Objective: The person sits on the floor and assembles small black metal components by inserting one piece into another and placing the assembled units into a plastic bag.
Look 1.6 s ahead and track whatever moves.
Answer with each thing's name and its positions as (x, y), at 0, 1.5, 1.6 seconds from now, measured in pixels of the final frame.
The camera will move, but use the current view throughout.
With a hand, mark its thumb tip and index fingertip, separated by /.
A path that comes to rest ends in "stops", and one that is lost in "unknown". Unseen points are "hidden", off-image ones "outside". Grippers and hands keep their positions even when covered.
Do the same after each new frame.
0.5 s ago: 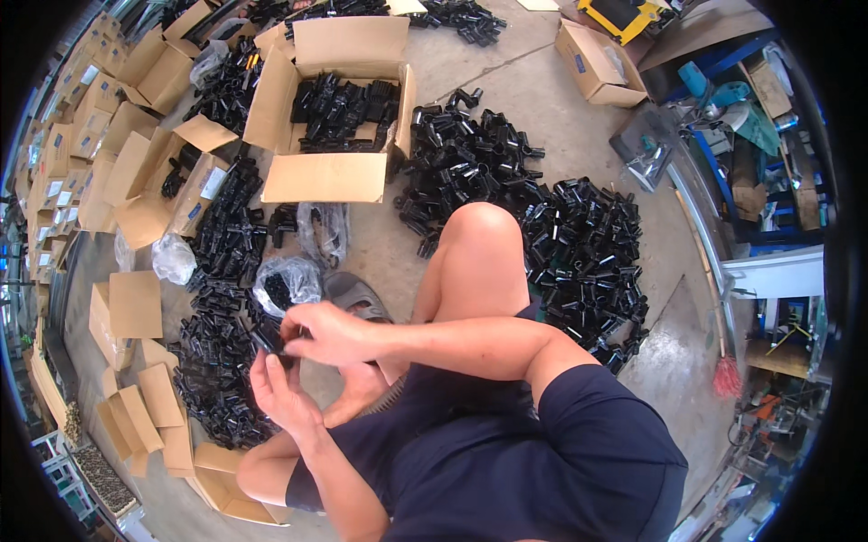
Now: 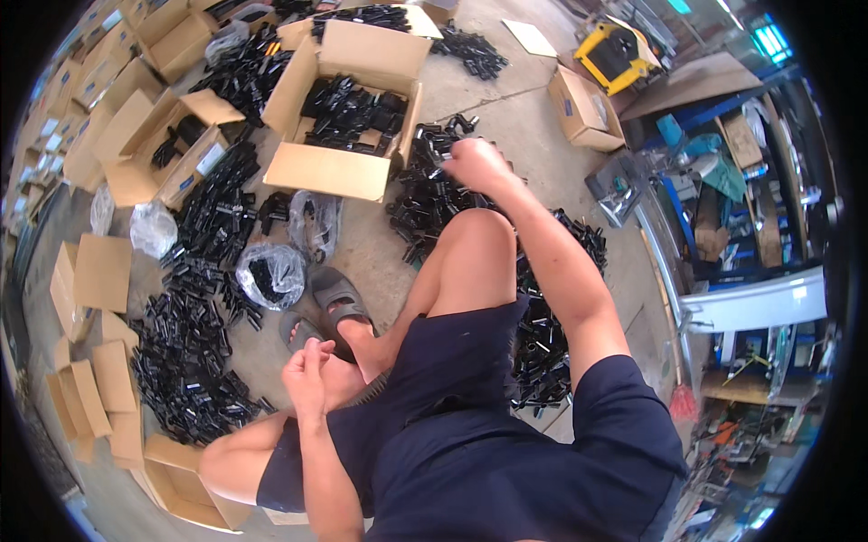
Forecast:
left hand: (314, 346)/(320, 342) (309, 304)/(310, 310) (308, 306)/(309, 313)
right hand: (447, 166)/(459, 166) (303, 189)/(302, 180) (302, 192)/(302, 184)

